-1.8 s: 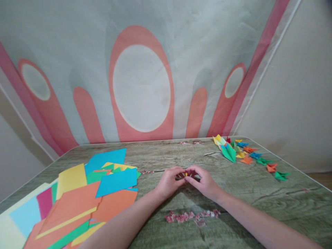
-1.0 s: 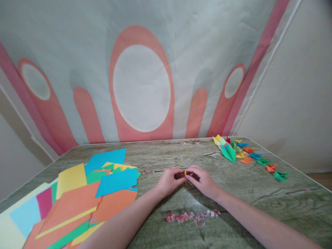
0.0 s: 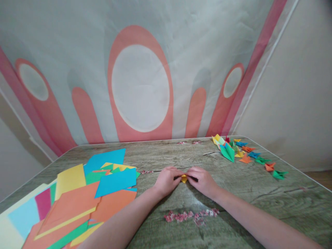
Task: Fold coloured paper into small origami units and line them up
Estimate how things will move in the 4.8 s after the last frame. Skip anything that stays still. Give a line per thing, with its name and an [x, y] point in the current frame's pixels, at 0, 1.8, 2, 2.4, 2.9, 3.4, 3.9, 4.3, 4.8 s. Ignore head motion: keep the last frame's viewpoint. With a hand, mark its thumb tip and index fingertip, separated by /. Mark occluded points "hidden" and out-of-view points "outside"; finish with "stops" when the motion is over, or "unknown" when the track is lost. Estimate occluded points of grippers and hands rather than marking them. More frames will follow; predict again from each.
left hand: [182, 178]/[188, 175] [177, 187]/[184, 187] [179, 190]/[184, 187] [174, 195]/[182, 188] [175, 192]/[180, 190] [182, 181]/[183, 181] [182, 177]/[181, 178] stops

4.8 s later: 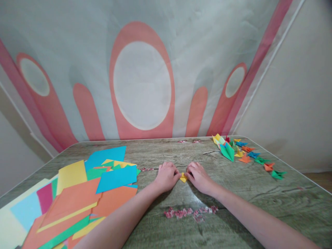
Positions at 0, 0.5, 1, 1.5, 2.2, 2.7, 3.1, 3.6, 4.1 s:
left hand: [181, 175]/[178, 176] [181, 174]/[179, 173] [180, 175]/[180, 173] [173, 176]/[185, 178] [174, 179]/[185, 179] [175, 180]/[183, 180] [176, 180]/[184, 180] [178, 180]/[184, 180] [183, 178]/[182, 171]

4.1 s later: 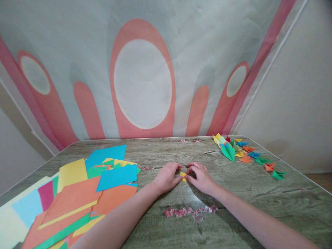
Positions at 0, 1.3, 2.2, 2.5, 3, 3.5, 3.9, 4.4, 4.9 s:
small yellow origami boat: [183, 176] [183, 178] [183, 171] [183, 172] [184, 172] [188, 169] [186, 172] [184, 174] [184, 173]
left hand: [183, 177]/[182, 170] [185, 178]/[183, 177] [185, 173]/[182, 166] [185, 173]/[184, 169] [185, 172]/[184, 172] [186, 169]/[184, 171] [186, 176]/[186, 174] [179, 176]/[181, 178] [183, 176]/[183, 178]

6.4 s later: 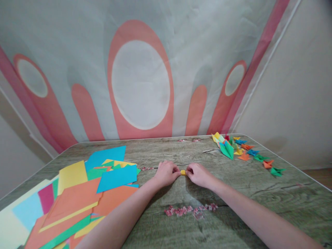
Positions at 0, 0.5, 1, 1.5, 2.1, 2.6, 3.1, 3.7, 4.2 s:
right hand: [187, 172]/[187, 175] [186, 172]/[188, 175] [187, 172]/[188, 174] [187, 173]/[188, 173] [193, 179]/[185, 177] [195, 178]/[185, 179] [198, 178]/[186, 179] [186, 174]/[188, 175] [187, 173]/[188, 171]

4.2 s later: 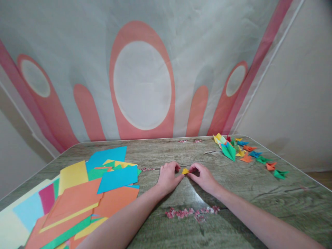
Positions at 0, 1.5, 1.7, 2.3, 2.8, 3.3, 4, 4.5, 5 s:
left hand: [183, 176]/[180, 170] [187, 171]/[190, 170] [187, 171]/[189, 169] [189, 173]/[190, 171] [189, 173]/[188, 175] [189, 172]/[186, 175] [189, 170]/[186, 175] [189, 171]/[188, 174] [188, 174]/[188, 177]
right hand: [188, 174]/[190, 173] [189, 173]/[188, 164] [191, 171]/[188, 165] [191, 169]/[190, 166] [190, 171]/[190, 169] [190, 171]/[189, 167] [190, 171]/[190, 175] [191, 171]/[192, 176] [190, 174]/[188, 176]

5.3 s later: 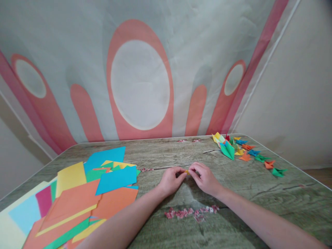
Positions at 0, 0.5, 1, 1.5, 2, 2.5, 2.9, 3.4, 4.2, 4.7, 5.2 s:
small yellow origami boat: [187, 172] [186, 172] [185, 173] [186, 174] [184, 172] [183, 171] [184, 171] [184, 172] [184, 170] [194, 159] [276, 166]
left hand: [187, 174]/[189, 175] [185, 173]/[185, 174] [184, 174]/[184, 173] [184, 173]/[184, 174] [179, 169]/[179, 170] [175, 169]/[175, 170] [178, 170]/[178, 170] [180, 172]/[181, 172] stops
right hand: [190, 172]/[189, 174] [190, 172]/[187, 173] [188, 173]/[187, 175] [187, 173]/[186, 176] [191, 169]/[191, 171] [193, 169]/[193, 171] [193, 169]/[192, 171] [190, 172]/[189, 172] [190, 169]/[188, 170] [201, 157]/[198, 158] [291, 169]/[284, 167]

